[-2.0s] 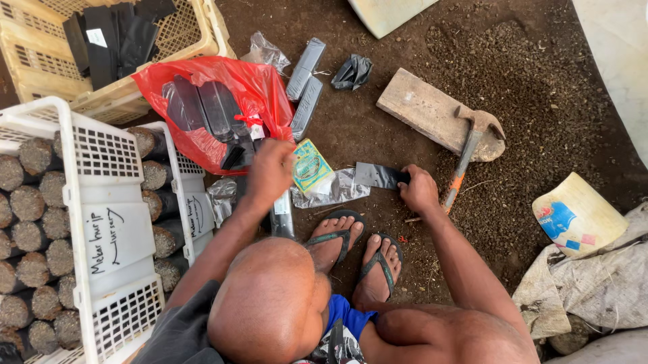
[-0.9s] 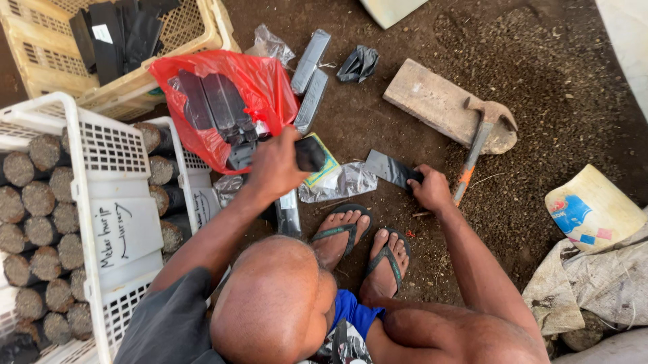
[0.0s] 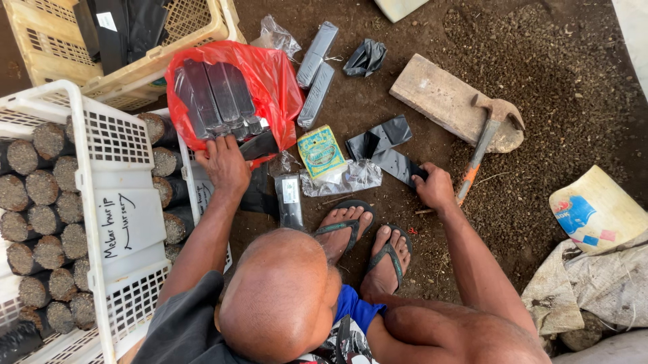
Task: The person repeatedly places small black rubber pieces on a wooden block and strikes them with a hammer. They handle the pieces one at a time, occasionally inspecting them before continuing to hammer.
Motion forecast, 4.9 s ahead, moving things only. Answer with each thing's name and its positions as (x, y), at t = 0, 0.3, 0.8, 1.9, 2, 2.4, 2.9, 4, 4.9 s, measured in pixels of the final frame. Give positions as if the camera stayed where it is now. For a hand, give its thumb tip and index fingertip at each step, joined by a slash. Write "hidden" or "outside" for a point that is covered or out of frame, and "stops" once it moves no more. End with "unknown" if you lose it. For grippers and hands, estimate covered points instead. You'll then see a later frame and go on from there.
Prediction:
flat black plastic piece: (257, 147) (258, 148) (389, 148) (408, 130) (412, 129) (407, 131) (407, 144) (429, 163) (435, 157)
left hand: (250, 162)/(233, 138) (249, 156)/(239, 147) (384, 153)/(388, 129) (406, 121)/(402, 93) (407, 117)/(398, 92) (396, 105)/(419, 109) (401, 112)/(420, 116) (426, 137)/(427, 145) (434, 145)/(436, 140)
right hand: (415, 177)/(420, 172) (415, 174)/(420, 169) (392, 157)/(408, 124) (406, 163)/(413, 136) (410, 158)/(420, 130) (422, 159)/(438, 126) (448, 139)/(439, 146) (450, 139)/(465, 136) (449, 151)/(444, 145)

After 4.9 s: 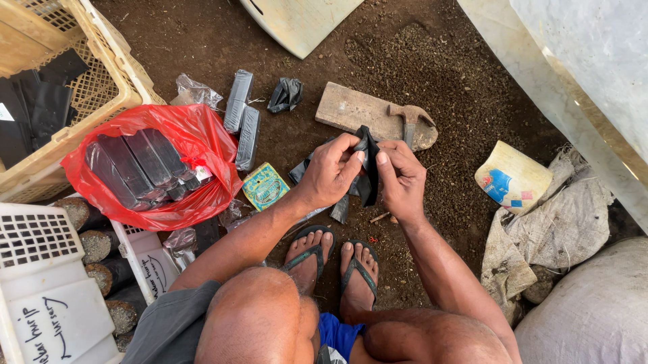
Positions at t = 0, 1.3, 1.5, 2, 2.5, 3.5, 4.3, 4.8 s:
flat black plastic piece: (367, 164) (307, 142) (302, 143) (308, 139) (352, 125) (352, 101) stops
thin metal punch: hidden hidden hidden hidden hidden (366, 160) (361, 159) (352, 101)
left hand: (362, 154)/(363, 149) (301, 118)/(305, 118) (303, 122)/(305, 118) (309, 128)/(313, 113) (346, 127)/(352, 108) (366, 163)/(369, 156) (362, 168)/(359, 152) (352, 101)/(353, 102)
right hand: (376, 156)/(371, 152) (396, 151)/(391, 155) (392, 157)/(388, 160) (385, 157)/(388, 145) (364, 126)/(364, 123) (379, 135)/(378, 133) (372, 166)/(374, 163) (366, 130)/(371, 111)

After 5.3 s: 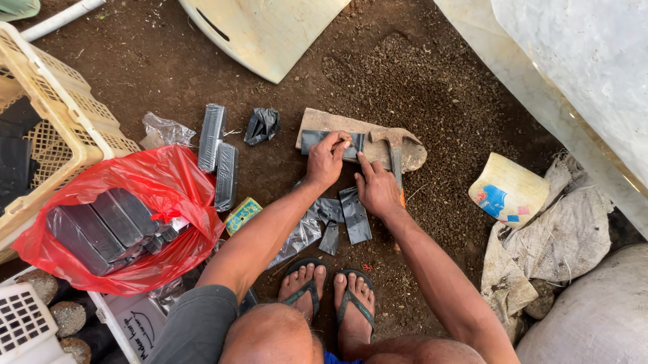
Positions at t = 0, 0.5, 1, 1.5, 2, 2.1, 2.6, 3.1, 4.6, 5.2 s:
claw hammer with orange handle: (396, 167) (396, 167) (396, 167) (396, 167) (396, 167) (396, 167) (396, 167) (396, 167) (401, 181) (392, 176)
flat black plastic piece: (334, 145) (339, 134) (336, 153) (336, 165) (341, 156) (340, 153) (340, 149) (337, 149) (334, 157) (333, 157)
thin metal punch: (340, 141) (336, 134) (341, 136) (346, 139) (350, 141) (356, 136) (354, 137) (357, 143) (356, 148) (358, 152)
left hand: (348, 141)/(347, 136) (341, 145)/(342, 146) (310, 221)/(306, 218) (288, 285)/(284, 282) (352, 155)/(353, 148) (359, 144)/(357, 138) (355, 142)/(356, 139) (356, 147)/(358, 142) (355, 153)/(357, 147) (352, 156)/(356, 151)
right hand: (356, 176)/(361, 153) (366, 171)/(365, 145) (376, 188)/(367, 157) (378, 200)/(366, 167) (379, 192)/(365, 160) (378, 191)/(365, 158) (378, 188)/(366, 156) (378, 187)/(368, 156) (391, 190)/(393, 191) (394, 183)/(405, 193)

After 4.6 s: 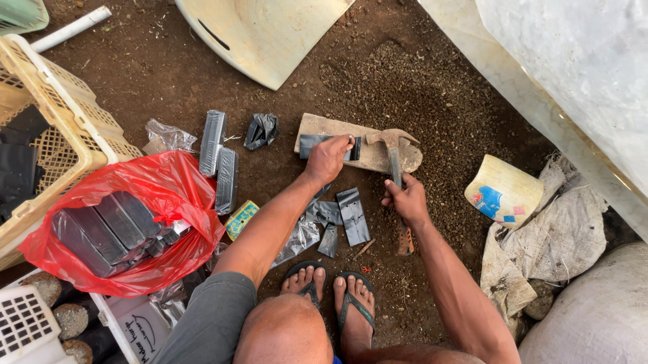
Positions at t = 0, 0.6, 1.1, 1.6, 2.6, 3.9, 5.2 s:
claw hammer with orange handle: (396, 172) (385, 164) (381, 166) (400, 171) (397, 189) stops
flat black plastic piece: (329, 148) (328, 148) (326, 148) (335, 145) (320, 146) (181, 182) hidden
flat black plastic piece: (352, 216) (352, 216) (352, 216) (352, 216) (352, 216) (356, 218) (346, 184)
thin metal punch: (350, 140) (353, 144) (349, 146) (334, 130) (311, 122) hidden hidden
left hand: (350, 145)/(352, 139) (347, 149)/(351, 144) (347, 150)/(351, 145) (340, 138)/(343, 137) (321, 134)/(324, 130) (177, 191)/(160, 183) (330, 196)/(330, 186)
right hand: (387, 181)/(388, 183) (387, 169)/(398, 180) (385, 173)/(395, 177) (396, 178)/(400, 189) (388, 198)/(402, 197) (360, 216)/(368, 205) (356, 182)/(360, 174)

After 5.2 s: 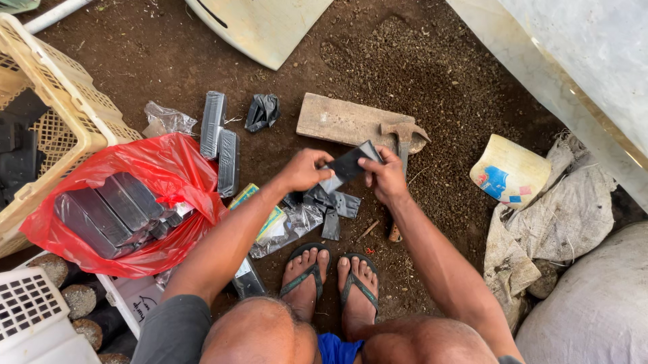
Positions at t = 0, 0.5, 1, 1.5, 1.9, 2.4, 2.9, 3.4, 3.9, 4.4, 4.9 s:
claw hammer with orange handle: (403, 162) (403, 162) (403, 162) (403, 162) (403, 162) (387, 156) (401, 155) (396, 122) (416, 107) (413, 153) (412, 185)
flat black plastic piece: (349, 165) (336, 114) (342, 108) (343, 108) (344, 106) (341, 109) (341, 110) (340, 113) (336, 110) (344, 108) (348, 133)
thin metal punch: hidden hidden (358, 90) (357, 92) (356, 90) (363, 98) (366, 100) (367, 103) (366, 98) (336, 84) (335, 113)
left hand: (333, 176)/(334, 166) (313, 109)/(317, 99) (361, 95)/(366, 86) (359, 93)/(359, 87) (363, 94)/(362, 88) (364, 99)/(365, 95) (361, 104)/(365, 97) (365, 106)/(366, 101) (362, 105)/(363, 100) (346, 91)/(352, 90) (341, 101)/(349, 98)
right hand: (360, 161)/(363, 153) (356, 116)/(356, 114) (366, 112)/(377, 114) (375, 111)/(371, 94) (375, 113)/(379, 94) (387, 145)/(396, 156) (385, 167)/(385, 163) (398, 131)/(405, 141) (408, 120)/(414, 127) (408, 154)/(409, 168) (390, 157)/(394, 150)

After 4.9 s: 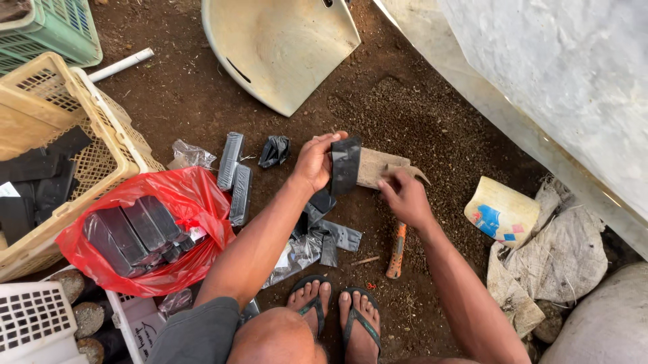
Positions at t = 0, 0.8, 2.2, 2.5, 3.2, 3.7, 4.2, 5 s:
flat black plastic piece: (344, 165) (342, 227) hidden hidden hidden hidden hidden hidden
creased black plastic piece: (339, 235) (339, 235) (341, 226) (340, 226) (352, 203) (352, 192) (360, 200) (356, 199)
thin metal punch: (334, 149) (329, 195) hidden hidden hidden hidden hidden hidden
left hand: (337, 137)/(344, 135) (324, 190)/(334, 196) (316, 212)/(306, 205) (313, 221)/(305, 192) (319, 195)/(313, 196) (328, 184)/(324, 181) (329, 183)/(336, 168) (350, 191)/(348, 168)
right hand: (382, 186)/(386, 182) (358, 204)/(356, 205) (353, 239)/(359, 224) (350, 242)/(360, 224) (389, 201)/(389, 199) (375, 202)/(373, 199) (380, 204)/(378, 200) (372, 207)/(371, 202)

